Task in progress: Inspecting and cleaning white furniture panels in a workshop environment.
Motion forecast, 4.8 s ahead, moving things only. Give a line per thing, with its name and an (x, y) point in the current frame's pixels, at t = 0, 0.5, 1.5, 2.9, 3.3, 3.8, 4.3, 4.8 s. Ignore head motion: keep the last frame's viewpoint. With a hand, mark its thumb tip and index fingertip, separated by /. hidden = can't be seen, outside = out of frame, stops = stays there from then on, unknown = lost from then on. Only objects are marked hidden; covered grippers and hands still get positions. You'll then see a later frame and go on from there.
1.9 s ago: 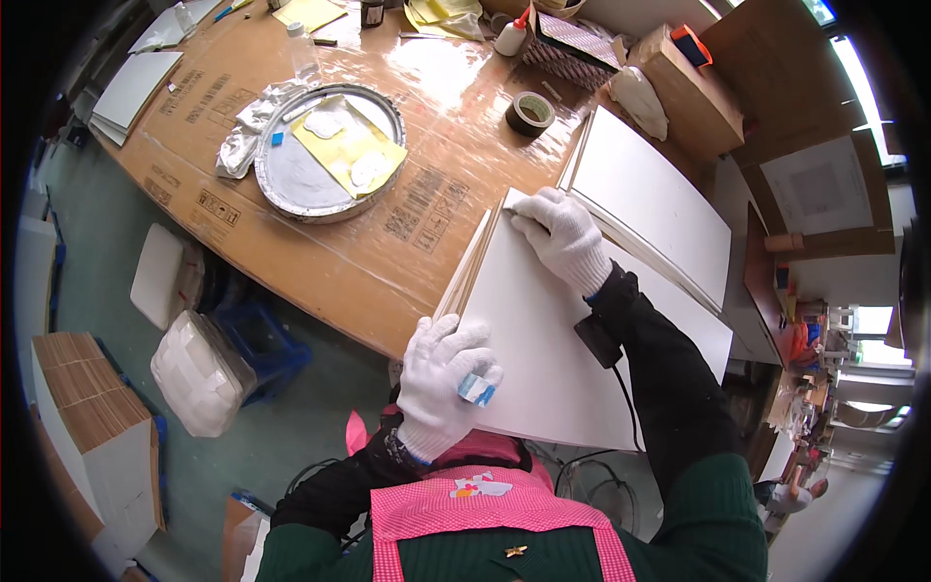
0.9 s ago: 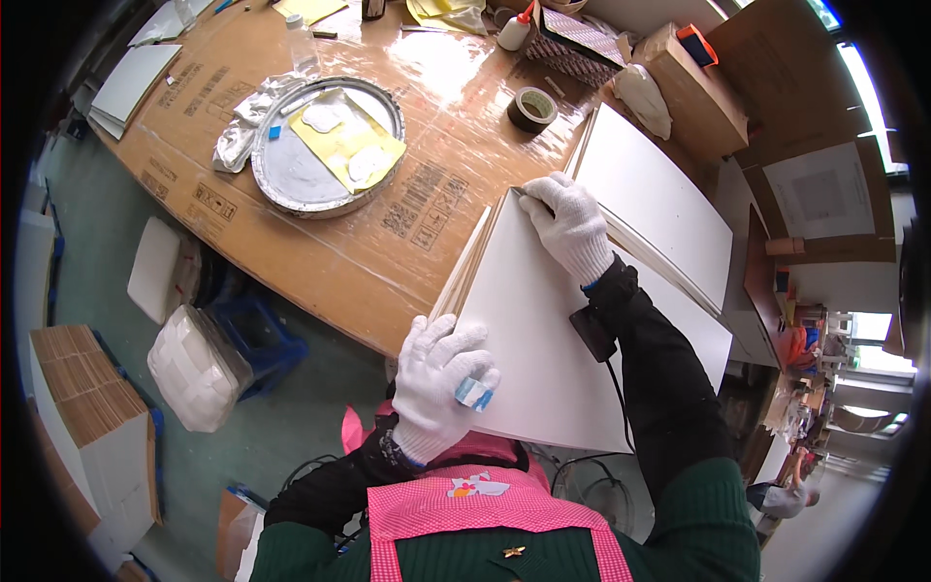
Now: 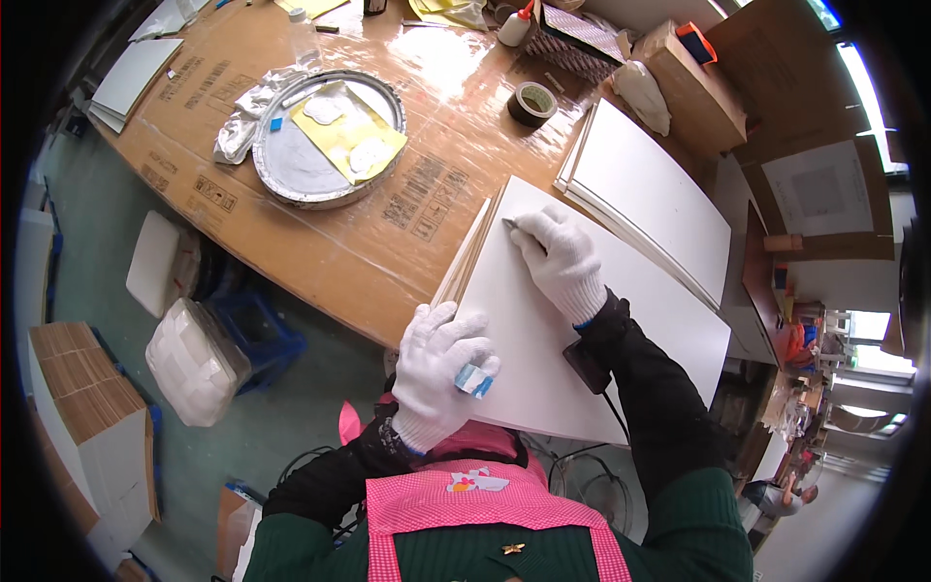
white grooved furniture panel: (564, 327) (566, 330) (580, 330) (591, 345) (591, 345) (591, 345) (634, 372) (614, 355)
black-handled scraper knife: (512, 224) (506, 233) hidden (488, 320) (486, 326) (640, 393) (710, 422) (726, 398)
left hand: (481, 358)/(482, 349) (482, 358)/(482, 348) (479, 356)/(473, 346) (330, 298)/(345, 309) (361, 320)/(372, 328) (285, 202)/(297, 180) (413, 239)/(422, 214) (417, 188)/(418, 155)
right hand: (514, 245)/(516, 238) (514, 244)/(517, 239) (586, 229)/(590, 231) (495, 335)/(497, 315) (494, 343)/(494, 322) (394, 424)/(402, 411) (711, 427)/(717, 429) (676, 413)/(663, 424)

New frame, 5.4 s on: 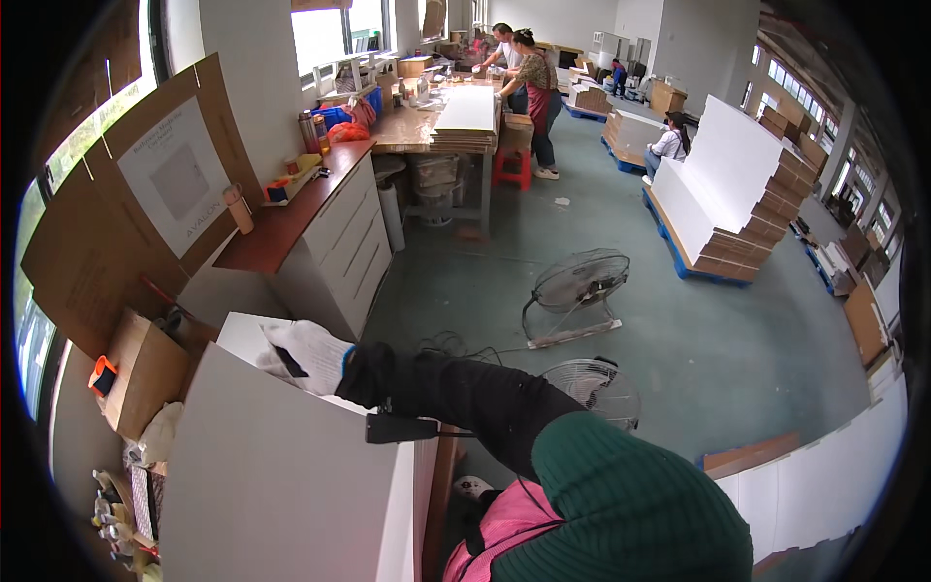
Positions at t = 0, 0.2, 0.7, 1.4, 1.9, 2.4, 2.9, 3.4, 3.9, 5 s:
white grooved furniture panel: (274, 487) (224, 468) (268, 489) (351, 515) (369, 514) (365, 536) (373, 541) (385, 514) (368, 511) (327, 534)
black-handled scraper knife: (288, 361) (256, 332) hidden hidden (459, 365) (491, 377) outside (489, 354) (435, 343) (302, 435)
left hand: outside outside outside outside outside outside (252, 552)/(252, 543) (304, 486)/(302, 483) (293, 495)/(290, 489) (258, 540)/(275, 534)
right hand: (269, 324)/(265, 343) (246, 294)/(239, 323) (297, 294)/(289, 300) (403, 332)/(390, 350) (469, 338)/(454, 354) (488, 349)/(479, 363) outside/(410, 576) (483, 357)/(492, 356) (439, 352)/(443, 346) (305, 440)/(309, 430)

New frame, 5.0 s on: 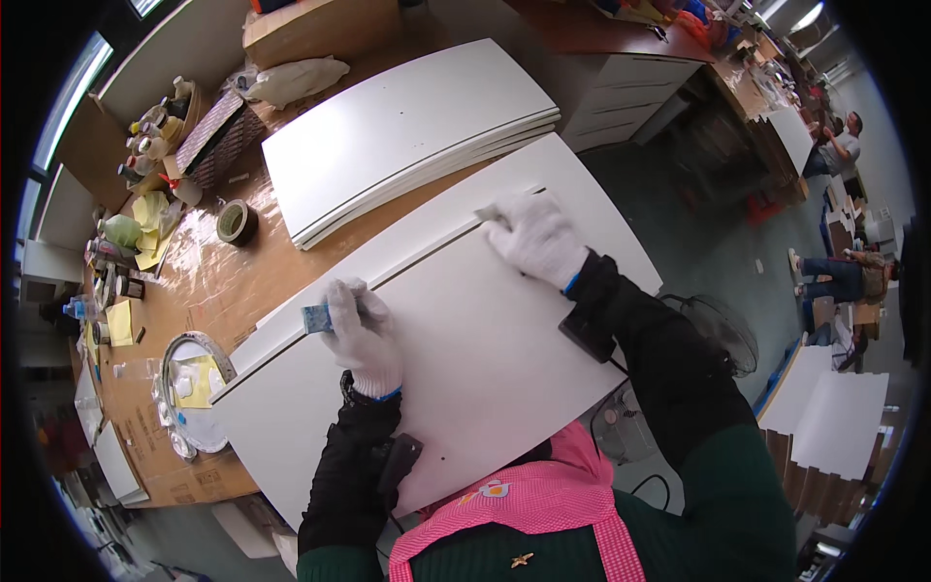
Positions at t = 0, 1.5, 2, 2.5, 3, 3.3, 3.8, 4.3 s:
white grooved furniture panel: (444, 371) (337, 432) (336, 435) (354, 406) (389, 391) (358, 415) (345, 436) (345, 436)
black-handled scraper knife: (489, 215) (413, 254) hidden hidden hidden (407, 245) (209, 392) hidden
left hand: (326, 282)/(354, 290) (295, 466)/(287, 456) (294, 469)/(286, 467) (292, 468)/(286, 465) (288, 471)/(283, 470) (290, 466)/(285, 464) (241, 471)/(240, 458) (200, 422)/(206, 401)
right hand: (488, 223)/(500, 218) (409, 257)/(410, 238) (250, 341)/(250, 329) (254, 376)/(254, 367) (596, 165)/(603, 163) (409, 247)/(416, 245) (216, 400)/(214, 390) (335, 526)/(326, 520)

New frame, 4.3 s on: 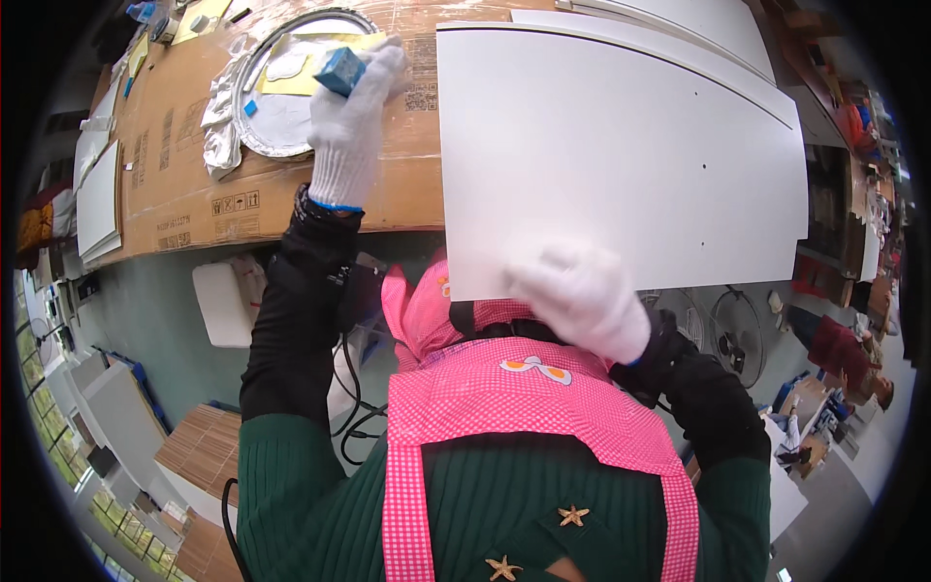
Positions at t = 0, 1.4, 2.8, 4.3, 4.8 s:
white grooved furniture panel: (633, 172) (666, 171) (680, 206) (710, 196) (721, 200)
black-handled scraper knife: hidden (687, 288) (717, 354) (793, 291) (623, 82)
left hand: (385, 53)/(394, 45) (503, 27)/(468, 27) (568, 324)/(548, 275) (499, 108)/(470, 74) (572, 66)/(540, 28)
right hand: (527, 289)/(521, 275) (697, 283)/(681, 283) (729, 329)/(722, 335) (817, 275)/(813, 249) (623, 49)/(615, 58)

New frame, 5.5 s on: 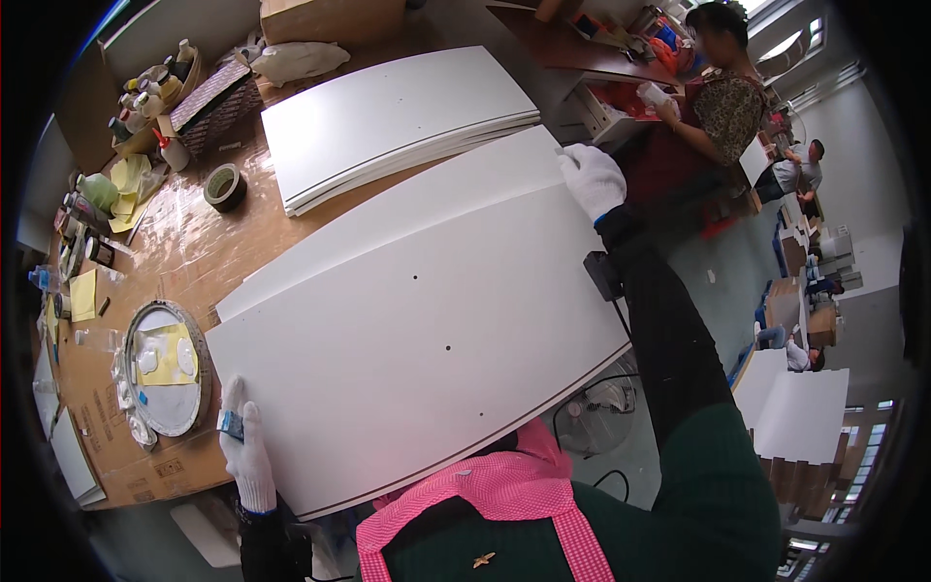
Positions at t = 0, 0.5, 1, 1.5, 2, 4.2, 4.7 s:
white grooved furniture panel: (429, 349) (421, 353) (408, 354) (429, 347) (425, 342) (404, 104) (505, 98)
black-handled scraper knife: (563, 154) (512, 175) (448, 204) (373, 243) (655, 268) (530, 99) (597, 97)
left hand: (248, 405)/(234, 381) (264, 402)/(242, 377) (271, 399)/(239, 374) (262, 409)/(233, 378) (242, 421)/(222, 395) (259, 150)/(263, 159) (360, 48)/(400, 61)
right hand: (564, 150)/(571, 159) (442, 218)/(448, 215) (232, 324)/(230, 317) (380, 253)/(380, 245) (652, 250)/(650, 266) (529, 81)/(528, 95) (593, 72)/(574, 81)

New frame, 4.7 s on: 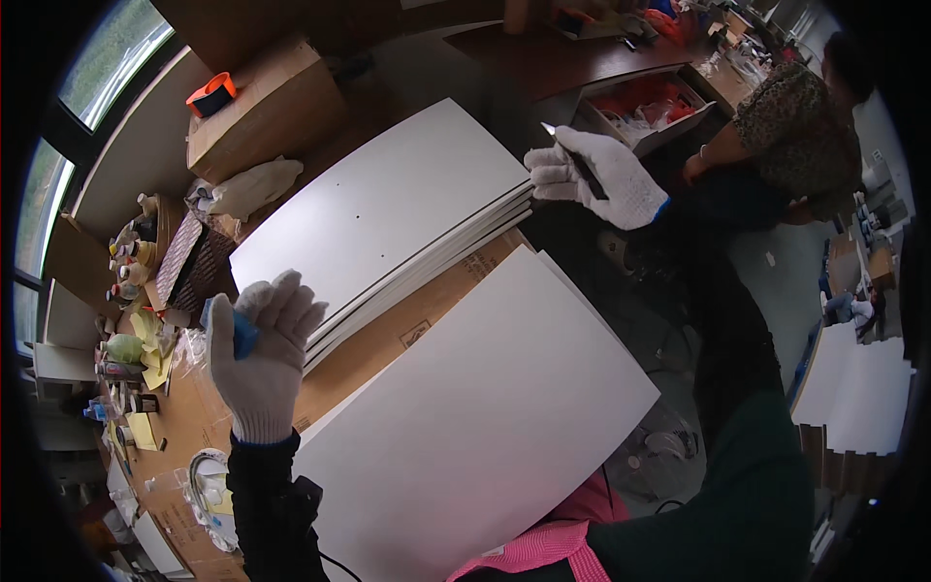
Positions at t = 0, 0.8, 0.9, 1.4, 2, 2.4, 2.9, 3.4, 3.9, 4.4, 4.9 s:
black-handled scraper knife: (580, 167) (587, 426) (664, 404) (621, 419) (705, 411) (602, 405) (538, 470) (542, 462) (539, 458) (535, 462) (528, 448)
right hand: (566, 125)/(541, 149) (592, 407)/(580, 410) (683, 373)/(659, 371) (617, 398)/(610, 414) (718, 392)/(706, 394) (610, 421)/(595, 407) (529, 441)/(531, 447) (545, 437)/(528, 434) (544, 430)/(529, 430) (541, 436)/(522, 434) (535, 419)/(521, 419)

